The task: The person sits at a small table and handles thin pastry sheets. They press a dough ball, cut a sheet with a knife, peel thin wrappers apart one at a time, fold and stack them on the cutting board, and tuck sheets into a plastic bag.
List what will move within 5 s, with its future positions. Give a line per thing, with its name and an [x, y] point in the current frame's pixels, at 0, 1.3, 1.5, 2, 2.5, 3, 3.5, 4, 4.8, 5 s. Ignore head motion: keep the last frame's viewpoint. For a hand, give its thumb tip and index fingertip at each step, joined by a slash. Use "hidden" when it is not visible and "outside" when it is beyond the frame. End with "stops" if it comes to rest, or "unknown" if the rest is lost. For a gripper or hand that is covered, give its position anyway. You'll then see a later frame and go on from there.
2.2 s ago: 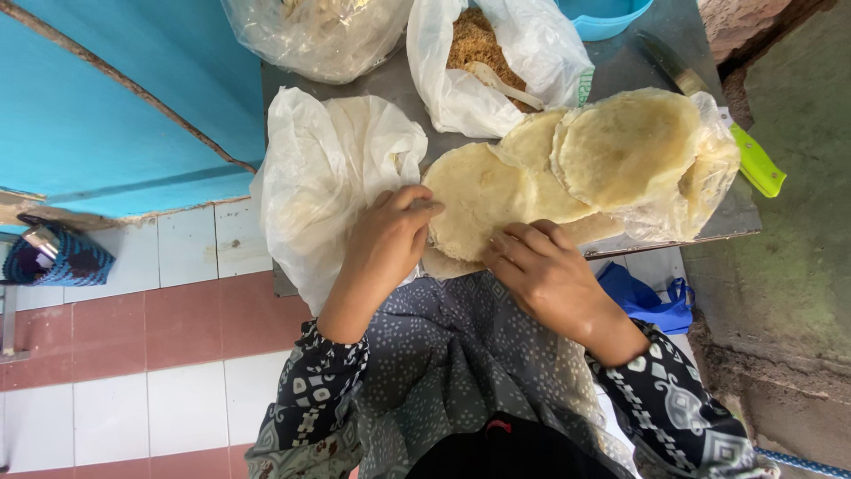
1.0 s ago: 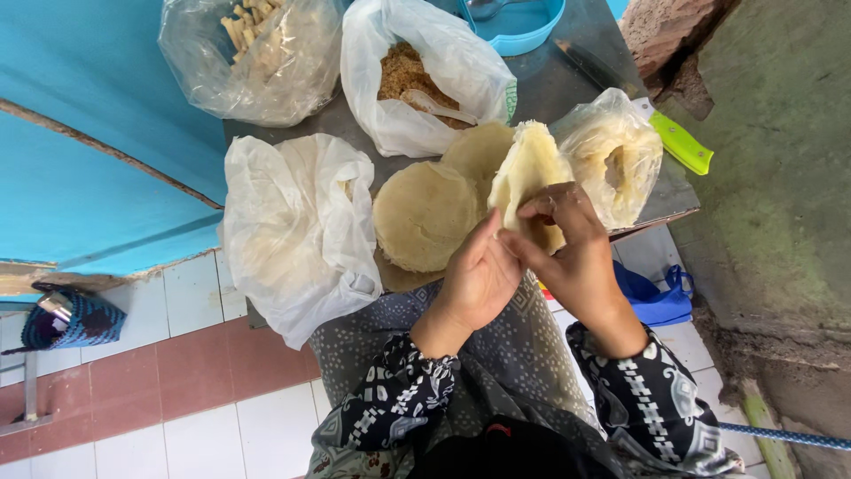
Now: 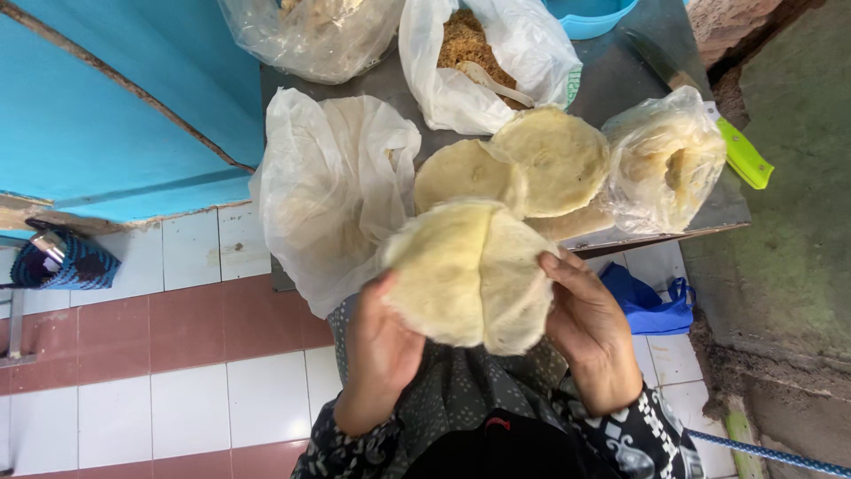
thin round pastry wrappers, stuck together: [441, 273] [257, 303] [264, 303] [266, 304] [293, 302] [401, 233] [424, 264] [430, 270] [446, 294] [453, 287]
thin round pastry wrapper: [519, 286] [435, 190] [445, 190] stops
left hand: [382, 280]/[415, 258] [190, 314]/[227, 270] [192, 318]/[229, 272] [198, 315]/[234, 270] [236, 305]/[278, 265] [386, 286]/[418, 254] [428, 296]/[431, 277] [406, 290]/[409, 287] [441, 295]/[438, 284] [394, 274]/[400, 274]
right hand: [550, 262]/[535, 245] [491, 236]/[463, 212] [503, 243]/[474, 221] [487, 157]/[487, 146] [494, 150]/[502, 132] [410, 284]/[416, 260] [441, 265]/[440, 255] [467, 260]/[460, 248] [454, 286]/[445, 258] [484, 261]/[474, 251]

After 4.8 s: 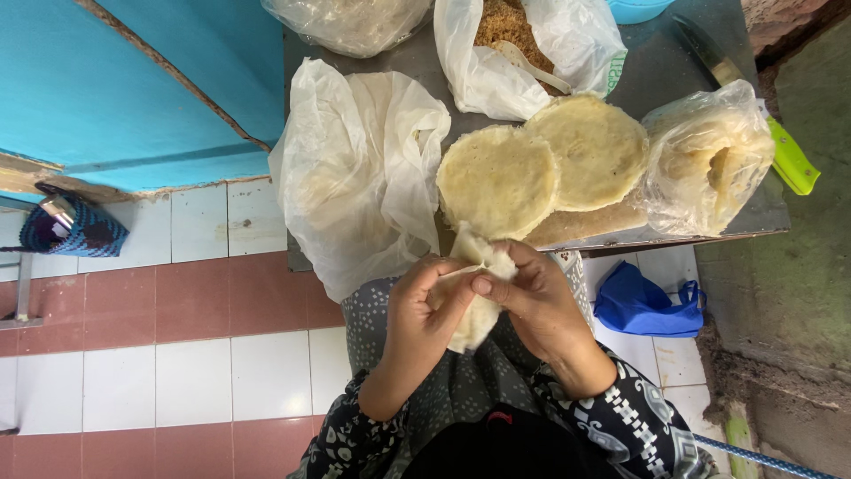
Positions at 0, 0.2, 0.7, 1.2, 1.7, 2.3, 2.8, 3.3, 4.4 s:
thin round pastry wrappers, stuck together: [476, 286] [483, 279] [690, 234] [641, 127] [641, 127] [641, 127] [638, 125] [640, 86] [543, 152]
thin round pastry wrapper: hidden [438, 281] [339, 286] [500, 175] [520, 195] [510, 177] [511, 174] [521, 193] [521, 193]
left hand: [470, 286]/[467, 275] [421, 261]/[428, 262] [302, 245]/[315, 237] [490, 263]/[482, 246] [472, 171]/[467, 173] [466, 140]/[459, 138] [521, 196]/[509, 149] [503, 184]/[494, 142] [498, 149]/[505, 136]
right hand: [486, 278]/[477, 248] [518, 254]/[507, 242] [738, 234]/[736, 224] [532, 275]/[521, 221] [552, 168]/[548, 171] [536, 144]/[538, 136] [612, 174]/[613, 158] [639, 112]/[644, 106] [548, 171]/[545, 171]

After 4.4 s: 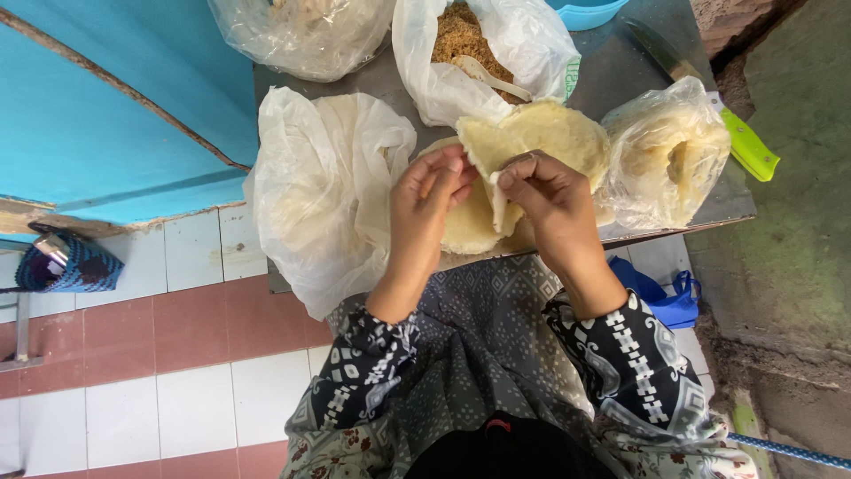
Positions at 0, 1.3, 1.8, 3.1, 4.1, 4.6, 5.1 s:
thin round pastry wrappers, stuck together: [495, 162] [487, 177] [456, 171] [296, 178] [296, 178] [306, 179] [303, 191]
thin round pastry wrapper: hidden hidden [525, 185] [431, 170] [443, 202] [401, 229] [401, 229]
left hand: [455, 162]/[462, 148] [484, 187]/[476, 169] [404, 159]/[411, 155] [425, 141]/[428, 128] [453, 270]/[457, 227] [297, 169]/[265, 147] [299, 129]/[294, 129]
right hand: [504, 179]/[502, 179] [496, 178]/[496, 165] [564, 167]/[560, 156] [497, 130]/[492, 120] [533, 231]/[513, 211] [502, 212]/[488, 193] [394, 185]/[377, 157]

